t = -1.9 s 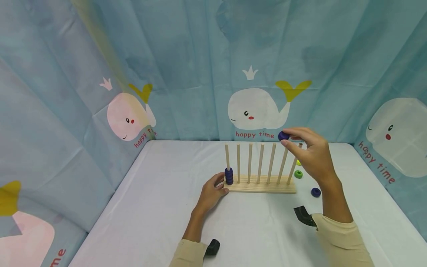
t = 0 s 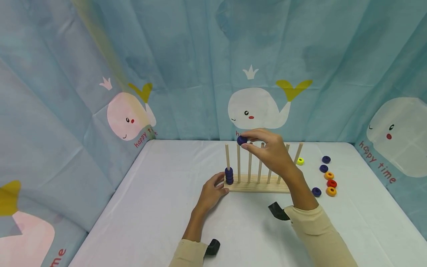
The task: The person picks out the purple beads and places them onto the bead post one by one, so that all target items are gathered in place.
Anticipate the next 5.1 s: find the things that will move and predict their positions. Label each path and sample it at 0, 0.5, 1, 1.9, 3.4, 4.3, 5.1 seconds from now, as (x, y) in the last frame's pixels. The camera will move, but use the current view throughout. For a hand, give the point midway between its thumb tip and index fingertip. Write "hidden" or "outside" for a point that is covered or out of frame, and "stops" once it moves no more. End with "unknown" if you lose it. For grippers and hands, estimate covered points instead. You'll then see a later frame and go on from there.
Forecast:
purple bead: (242, 140) (235, 141) (230, 142) (229, 167) stops
right hand: (238, 142) (231, 142) (226, 143) (225, 143) (269, 141) (303, 150) (312, 166)

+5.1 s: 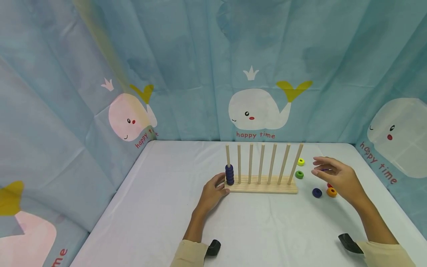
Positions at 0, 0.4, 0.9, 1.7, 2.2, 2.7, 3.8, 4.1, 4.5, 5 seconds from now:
purple bead: (317, 193) (317, 193) (317, 193) (317, 193) (317, 191) (319, 181) (319, 169) (319, 163) (318, 158) (309, 153)
right hand: (312, 166) (316, 174) (314, 183) (314, 192) (313, 192) (315, 182) (316, 170) (316, 166) (316, 160) (308, 157)

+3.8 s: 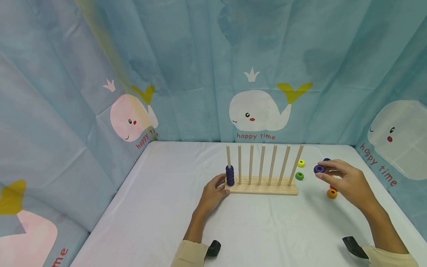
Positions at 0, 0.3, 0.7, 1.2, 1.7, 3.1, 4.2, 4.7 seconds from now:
purple bead: (319, 170) (319, 164) (318, 159) (309, 154) (295, 150) (250, 141) (232, 143) (228, 144)
right hand: (316, 171) (316, 167) (316, 162) (308, 158) (293, 154) (246, 143) (227, 144) (224, 146)

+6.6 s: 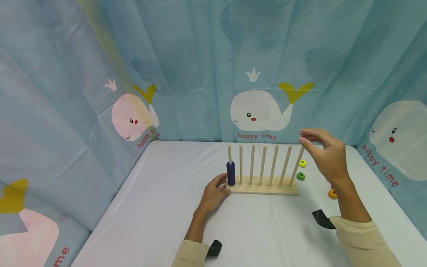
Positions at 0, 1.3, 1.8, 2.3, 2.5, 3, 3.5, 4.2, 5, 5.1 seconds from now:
purple bead: (326, 171) (326, 171) (326, 171) (326, 171) (326, 171) (326, 171) (325, 171) (329, 164) (329, 154) (328, 152)
right hand: (299, 137) (327, 151) (327, 157) (329, 162) (328, 163) (327, 166) (326, 169) (329, 164) (328, 153) (326, 151)

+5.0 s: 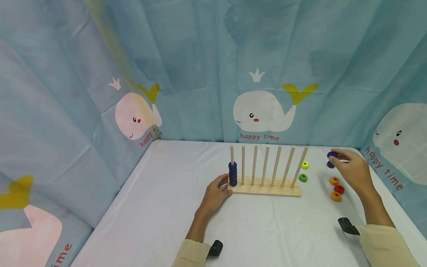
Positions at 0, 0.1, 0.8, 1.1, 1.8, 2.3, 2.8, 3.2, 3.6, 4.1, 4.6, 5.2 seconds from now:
purple bead: (332, 156) (331, 154) (327, 144) (326, 139) (317, 135) (306, 132) (295, 131) (282, 132) (271, 135) (262, 138) (254, 141) (247, 142)
right hand: (331, 154) (329, 153) (327, 143) (326, 140) (315, 135) (305, 133) (293, 133) (280, 133) (268, 135) (258, 138) (250, 141) (243, 143)

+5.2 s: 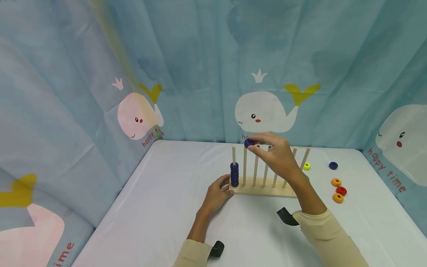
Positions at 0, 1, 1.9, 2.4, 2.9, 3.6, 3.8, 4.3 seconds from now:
purple bead: (249, 143) (238, 144) (234, 161) stops
right hand: (245, 144) (234, 146) (231, 146) (237, 143) (257, 139) (301, 133) (309, 134) (324, 139)

